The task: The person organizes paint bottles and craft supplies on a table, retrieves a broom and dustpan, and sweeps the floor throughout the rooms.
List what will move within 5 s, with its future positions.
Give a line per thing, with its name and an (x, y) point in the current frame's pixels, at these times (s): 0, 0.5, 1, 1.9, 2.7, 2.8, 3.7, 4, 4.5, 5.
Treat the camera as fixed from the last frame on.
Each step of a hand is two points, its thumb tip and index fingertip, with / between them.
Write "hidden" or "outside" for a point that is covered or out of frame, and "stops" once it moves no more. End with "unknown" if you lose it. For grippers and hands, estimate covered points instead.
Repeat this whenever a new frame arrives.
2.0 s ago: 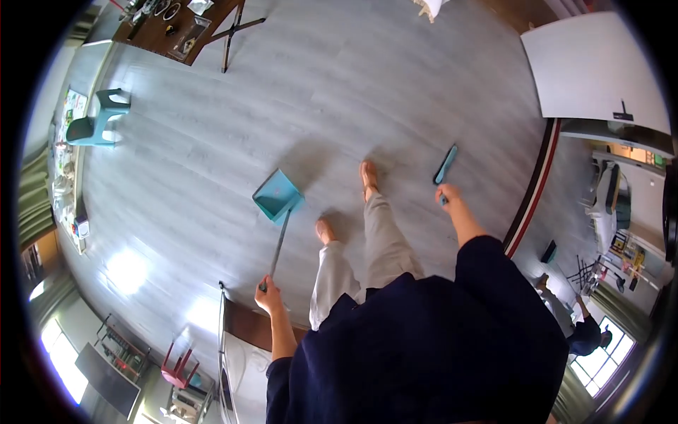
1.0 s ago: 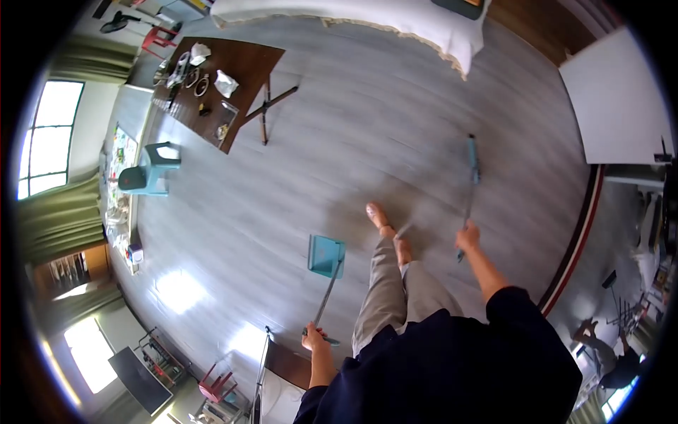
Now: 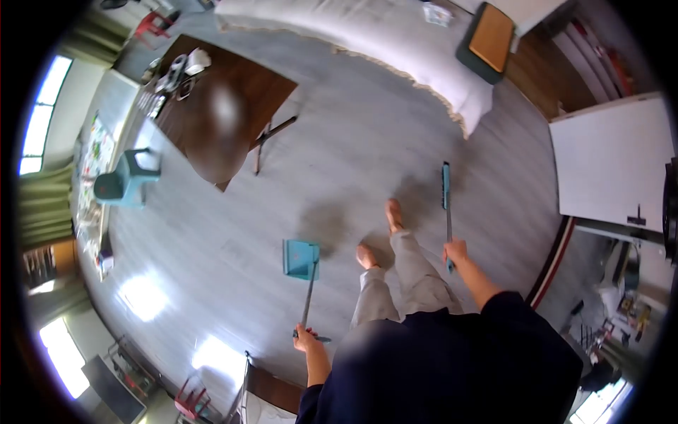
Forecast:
teal broom: (447, 212) (425, 121) (375, 151) (373, 104) (315, 48) (304, 34) (249, 25) (236, 34) (300, 47) (280, 19)
teal long-handled dustpan: (301, 260) (310, 233) (312, 214) (314, 193) (279, 131) (273, 128) (270, 135) (272, 133) stops
left hand: (298, 325)/(301, 326) (309, 308)/(314, 313) (319, 294)/(324, 298) (329, 255)/(335, 259) (289, 177)/(294, 180) (280, 170)/(284, 173) (258, 166)/(261, 166) (255, 166)/(257, 166) (264, 171)/(267, 173) (271, 169)/(274, 171)
right hand: (445, 246)/(444, 244) (414, 142)/(415, 142) (405, 198)/(403, 182) (417, 138)/(408, 123) (350, 67)/(345, 59) (332, 58)/(329, 49) (261, 41)/(260, 36) (262, 38)/(254, 36) (358, 38)/(341, 38) (308, 31)/(303, 26)

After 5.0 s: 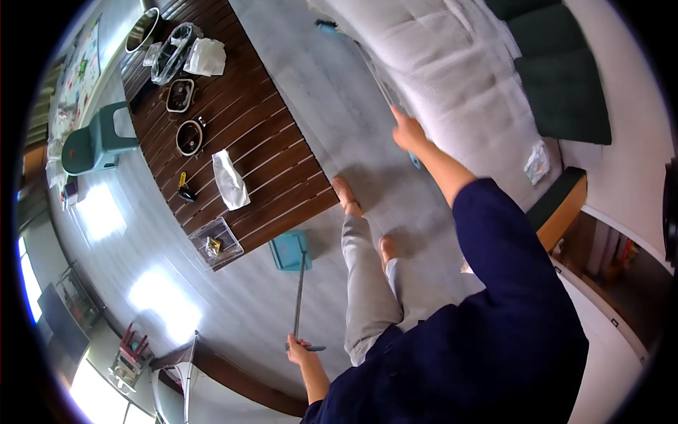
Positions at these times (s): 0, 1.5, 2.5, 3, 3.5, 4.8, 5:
teal broom: (371, 68) (321, 121) (392, 289) (337, 318) (288, 362) (267, 382) (264, 383)
teal long-handled dustpan: (290, 251) (291, 247) (276, 290) (276, 307) (276, 319) (273, 317) (273, 314)
left hand: (289, 335)/(293, 338) (284, 336)/(286, 335) (303, 397)/(303, 395) (286, 404)/(286, 402) (278, 405)/(278, 403) (261, 396)/(260, 394) (261, 397)/(260, 395)
right hand: (400, 134)/(397, 111) (380, 172)/(364, 152) (435, 326)/(426, 311) (345, 345)/(347, 331) (316, 386)/(311, 375) (298, 397)/(289, 388) (301, 403)/(291, 392)

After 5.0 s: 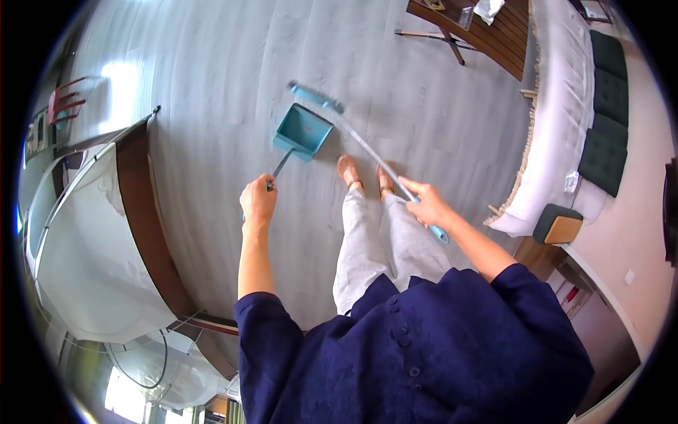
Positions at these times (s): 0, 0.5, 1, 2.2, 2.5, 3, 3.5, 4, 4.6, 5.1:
teal broom: (357, 138) (342, 148) (418, 120) (441, 99) (378, 100) (394, 52) (540, 115) (569, 60) outside (535, 3)
teal long-handled dustpan: (303, 132) (299, 140) (298, 140) (305, 120) (319, 96) (326, 88) stops
left hand: (272, 185)/(270, 181) (269, 199)/(266, 195) (261, 214)/(258, 207) (270, 188)/(266, 182) (295, 143)/(290, 138) (325, 102)/(295, 78) (438, 107)/(422, 96) (493, 39)/(482, 33) (533, 56)/(525, 56) (525, 51)/(519, 54)
right hand: (413, 204)/(399, 179) (374, 199)/(368, 176) (419, 178)/(426, 157) (426, 136)/(437, 123) (400, 157)/(398, 135) (424, 136)/(421, 122) (540, 145)/(536, 143) (569, 79)/(565, 76) (543, 7)/(544, 6) (545, 34)/(541, 27)

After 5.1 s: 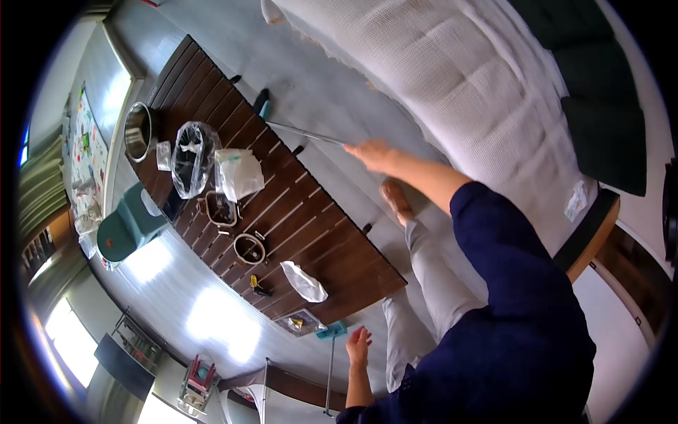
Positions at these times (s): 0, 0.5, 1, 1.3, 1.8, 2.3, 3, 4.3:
teal broom: (297, 130) (376, 216) (419, 239) (462, 269) (452, 309) (426, 316) (346, 389) (261, 371)
teal long-handled dustpan: (333, 331) (333, 331) (333, 331) (333, 331) (333, 331) (333, 331) (333, 331) (293, 329)
brown slatted folding table: (254, 207) (254, 207) (274, 215) (265, 216) (273, 231) (281, 240) (279, 246) (279, 246)
left hand: (363, 330)/(364, 328) (338, 322)/(344, 321) (335, 308)/(340, 300) (334, 306)/(340, 296) (355, 306)/(363, 292) (363, 315)/(373, 304) (292, 413)/(286, 412) (269, 415)/(267, 413)
right hand: (368, 163)/(353, 146) (445, 268)/(431, 252) (489, 282)/(476, 272) (513, 324)/(506, 314) (474, 378)/(475, 368) (430, 377)/(433, 364) (362, 415)/(362, 405) (274, 384)/(277, 374)

